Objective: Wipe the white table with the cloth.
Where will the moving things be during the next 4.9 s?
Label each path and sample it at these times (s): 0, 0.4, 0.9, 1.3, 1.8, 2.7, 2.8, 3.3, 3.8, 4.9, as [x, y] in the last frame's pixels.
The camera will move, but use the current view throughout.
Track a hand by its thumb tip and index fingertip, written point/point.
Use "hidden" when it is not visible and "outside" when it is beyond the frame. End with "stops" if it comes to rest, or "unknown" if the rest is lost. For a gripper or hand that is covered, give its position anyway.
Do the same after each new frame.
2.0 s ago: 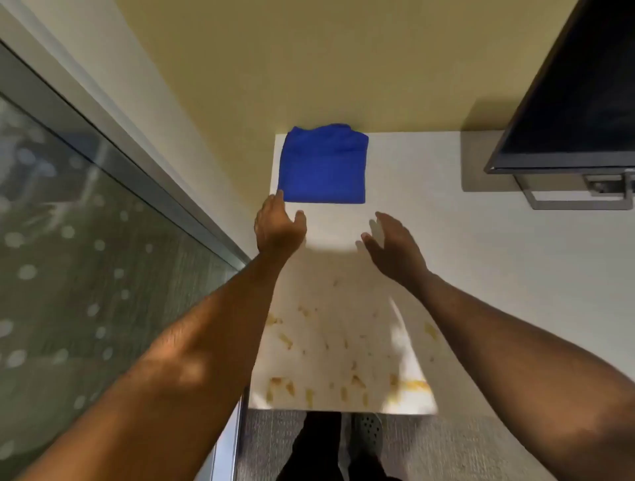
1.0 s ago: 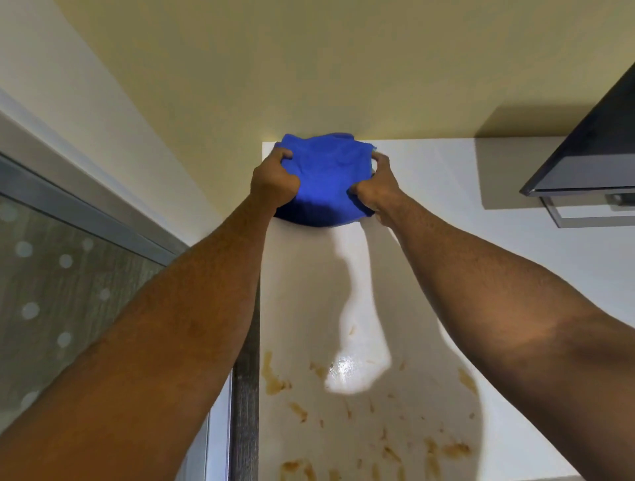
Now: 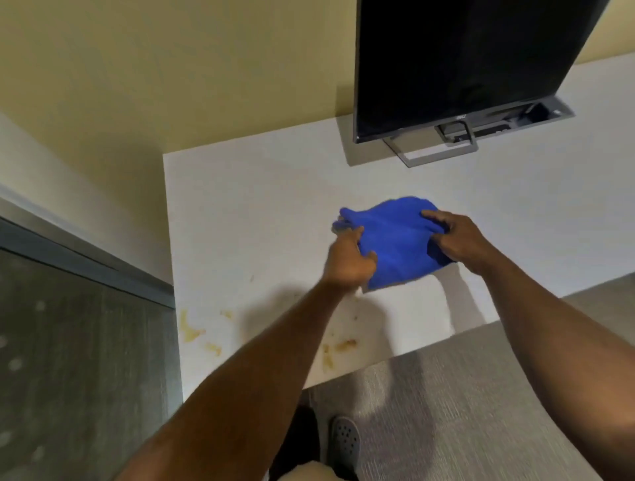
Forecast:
blue cloth: [397, 241] [404, 261] [411, 234] [389, 266] [375, 321] [345, 312] [342, 353] [310, 313] [316, 269] [311, 274]
left hand: [376, 256]/[362, 235] [281, 263]/[273, 251] [197, 252]/[187, 234] [195, 250]/[187, 231] [197, 249]/[189, 231] [196, 249]/[189, 230] [195, 249]/[187, 230] [194, 243]/[189, 227] [194, 242]/[189, 225] [189, 242]/[190, 224]
right hand: [436, 240]/[424, 215] [393, 251]/[403, 228] [380, 231]/[384, 207] [371, 265]/[372, 240] [352, 321]/[350, 291] [320, 315]/[325, 288] [318, 349]/[316, 317] [286, 316]/[287, 289] [290, 260]/[297, 236] [282, 268]/[283, 244]

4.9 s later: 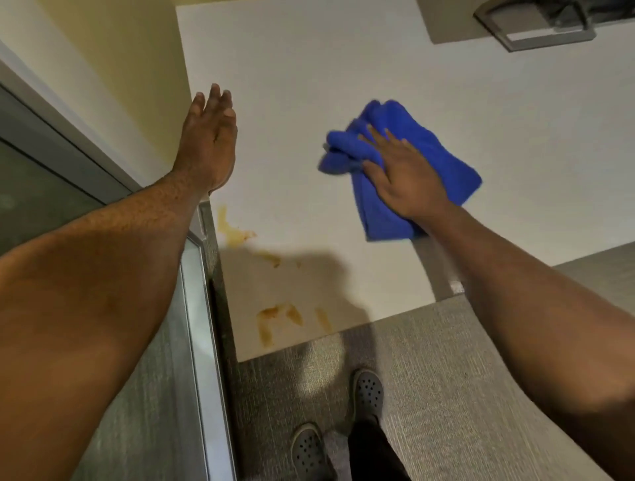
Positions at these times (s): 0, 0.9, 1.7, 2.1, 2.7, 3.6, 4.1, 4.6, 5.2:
blue cloth: [399, 171] [355, 229] [295, 193] [412, 197] [309, 307] [406, 254] [257, 229] [277, 336] [518, 238]
left hand: [228, 114]/[225, 95] [235, 118]/[226, 97] [236, 121]/[229, 95] [232, 121]/[226, 95] [243, 132]/[224, 112] [233, 156]/[218, 138] [232, 114]/[242, 145] [223, 142]/[219, 124] [266, 183]/[224, 155]
right hand: [358, 161]/[358, 130] [321, 230]/[315, 195] [256, 198]/[246, 163] [380, 195]/[375, 162] [281, 329]/[264, 292] [357, 250]/[353, 213] [198, 243]/[212, 230] [242, 374]/[225, 355] [507, 215]/[525, 198]

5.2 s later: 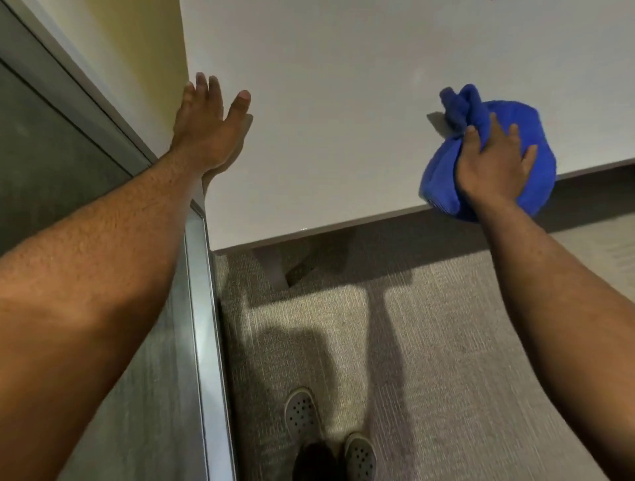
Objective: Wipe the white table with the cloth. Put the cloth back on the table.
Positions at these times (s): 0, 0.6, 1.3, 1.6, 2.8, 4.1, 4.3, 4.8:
blue cloth: [489, 157] [422, 182] [294, 210] [250, 223] [326, 120] [331, 117] [331, 109] outside
left hand: [244, 99]/[210, 85] [240, 120]/[226, 103] [232, 96]/[230, 91] [229, 87]/[229, 88] [233, 94]/[232, 93] [296, 97]/[275, 114] [296, 97]/[272, 85] [241, 10]/outside
right hand: [475, 129]/[496, 119] [416, 169]/[441, 169] [268, 207]/[302, 191] [209, 239]/[240, 206] [267, 100]/[304, 75] [364, 93]/[372, 98] [355, 79]/[369, 63] outside

